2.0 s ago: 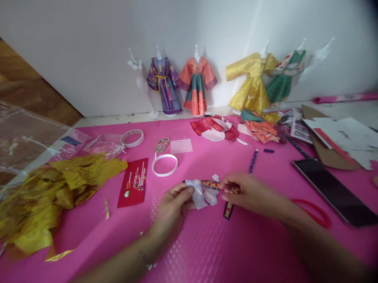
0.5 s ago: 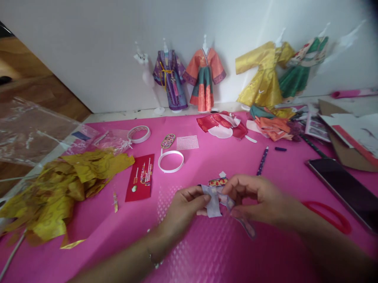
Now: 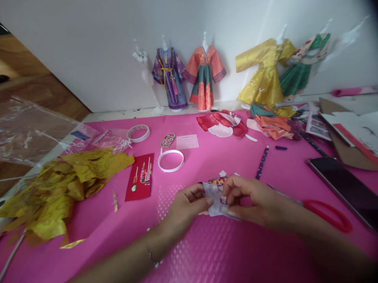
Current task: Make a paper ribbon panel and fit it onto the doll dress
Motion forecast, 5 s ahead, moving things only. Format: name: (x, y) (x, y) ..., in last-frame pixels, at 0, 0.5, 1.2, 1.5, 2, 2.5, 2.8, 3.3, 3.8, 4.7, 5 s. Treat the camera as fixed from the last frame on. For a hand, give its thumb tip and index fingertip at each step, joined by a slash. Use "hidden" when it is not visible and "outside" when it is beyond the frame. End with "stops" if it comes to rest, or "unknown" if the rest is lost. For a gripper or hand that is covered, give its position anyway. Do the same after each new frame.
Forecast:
left hand: (217, 201)/(217, 192) (223, 210)/(216, 191) (221, 204)/(214, 190) (221, 204)/(214, 193) (223, 211)/(219, 200) (223, 213)/(220, 201) (223, 215)/(220, 202) (222, 216)/(221, 203) (223, 214)/(220, 203) (227, 216)/(221, 203) (228, 216)/(220, 202)
right hand: (230, 212)/(225, 202) (226, 211)/(224, 204) (223, 207)/(225, 212) (226, 215)/(230, 218) (223, 206)/(227, 211) (221, 206)/(227, 212) (221, 206)/(227, 212) (221, 204)/(228, 210) stops

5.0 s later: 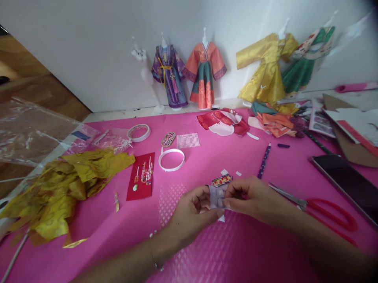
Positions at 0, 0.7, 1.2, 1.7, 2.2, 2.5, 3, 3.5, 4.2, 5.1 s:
lavender paper ribbon panel with patterned strips: (219, 196) (218, 196) (218, 196) (218, 196) (218, 195) (218, 196) (219, 204) (228, 240) (230, 216) (218, 207)
left hand: (230, 215)/(221, 201) (232, 215)/(221, 201) (234, 217)/(221, 202) (233, 215)/(221, 202) (226, 208)/(218, 198) (227, 207)/(218, 199) (227, 218)/(223, 208) (228, 279)/(226, 249) (224, 222)/(206, 218) (198, 191)/(198, 194)
right hand: (224, 203)/(230, 208) (223, 204)/(228, 210) (223, 204)/(228, 210) (223, 204)/(226, 210) (222, 198)/(230, 208) (223, 201)/(229, 207) (228, 180)/(224, 186) (228, 215)/(219, 224) (254, 222)/(257, 223) (232, 183)/(228, 185)

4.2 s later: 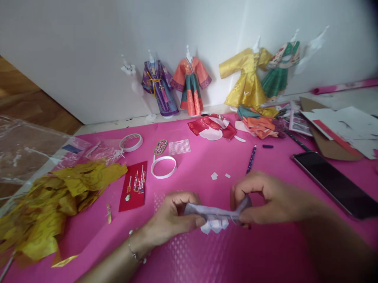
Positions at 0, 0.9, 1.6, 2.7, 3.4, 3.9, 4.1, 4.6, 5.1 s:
lavender paper ribbon panel with patterned strips: (216, 218) (209, 211) (214, 212) (215, 206) (216, 214) (213, 213) (212, 214) (213, 216) (214, 222)
left hand: (209, 224)/(195, 222) (189, 197)/(190, 199) (212, 217)/(216, 207) (224, 246)/(230, 221) (210, 219)/(215, 205) (197, 195)/(202, 195) (193, 191)/(196, 192) (196, 195)/(196, 199) (203, 201)/(200, 197)
right hand: (237, 221)/(240, 222) (222, 186)/(218, 189) (237, 194)/(234, 195) (226, 189)/(221, 193) (218, 187)/(220, 190) (218, 186)/(220, 185) (220, 187)/(221, 192) (216, 191)/(212, 187) (212, 205)/(218, 210)

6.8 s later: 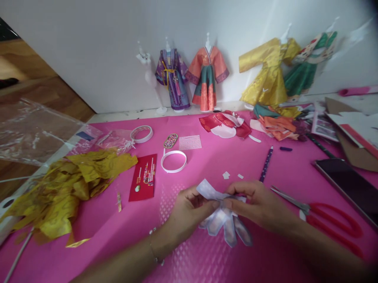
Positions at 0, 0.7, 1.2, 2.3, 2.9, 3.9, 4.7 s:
lavender paper ribbon panel with patterned strips: (223, 213) (221, 211) (221, 213) (214, 203) (214, 202) (215, 208) (213, 204)
left hand: (225, 205)/(222, 196) (220, 197)/(217, 199) (222, 200)/(218, 205) (216, 192)/(215, 202) (217, 193)/(212, 201) (219, 197)/(210, 208) (207, 184)/(205, 196)

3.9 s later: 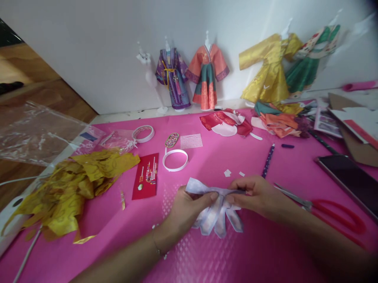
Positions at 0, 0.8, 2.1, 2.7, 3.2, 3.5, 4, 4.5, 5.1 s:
lavender paper ribbon panel with patterned strips: (216, 205) (216, 201) (215, 197) (220, 188) (218, 196) (217, 207) (209, 213) (228, 228) hidden
left hand: (220, 194)/(211, 205) (208, 182)/(206, 193) (209, 183)/(206, 196) (201, 176)/(202, 183) (198, 174)/(197, 176) (195, 173)/(197, 178) (194, 168)/(197, 173) (201, 177)/(199, 183) (222, 277)/(215, 273)
right hand: (224, 197)/(228, 205) (225, 191)/(227, 197) (229, 185)/(224, 183) (234, 172)/(233, 174) (232, 174)/(229, 174) (230, 179)/(226, 177) (219, 199)/(212, 199) (239, 183)/(233, 184) (296, 253)/(272, 238)

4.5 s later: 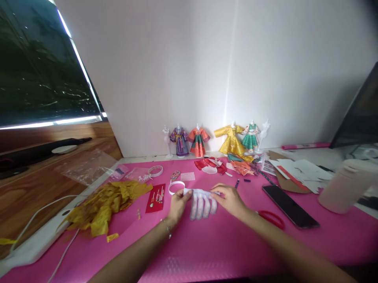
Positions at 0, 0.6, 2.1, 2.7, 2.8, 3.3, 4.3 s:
lavender paper ribbon panel with patterned strips: (201, 202) (210, 233) (212, 222) (215, 222) stops
left hand: (193, 188)/(192, 194) (197, 212)/(195, 215) (217, 263)/(224, 240) outside/(225, 261) outside/(226, 263) (210, 262)/(215, 251) (220, 245)/(220, 223)
right hand: (212, 193)/(210, 195) (228, 212)/(224, 215) (224, 231)/(214, 225) (226, 230)/(216, 225) (226, 230)/(217, 227) (228, 239)/(224, 242) (227, 232)/(224, 232)

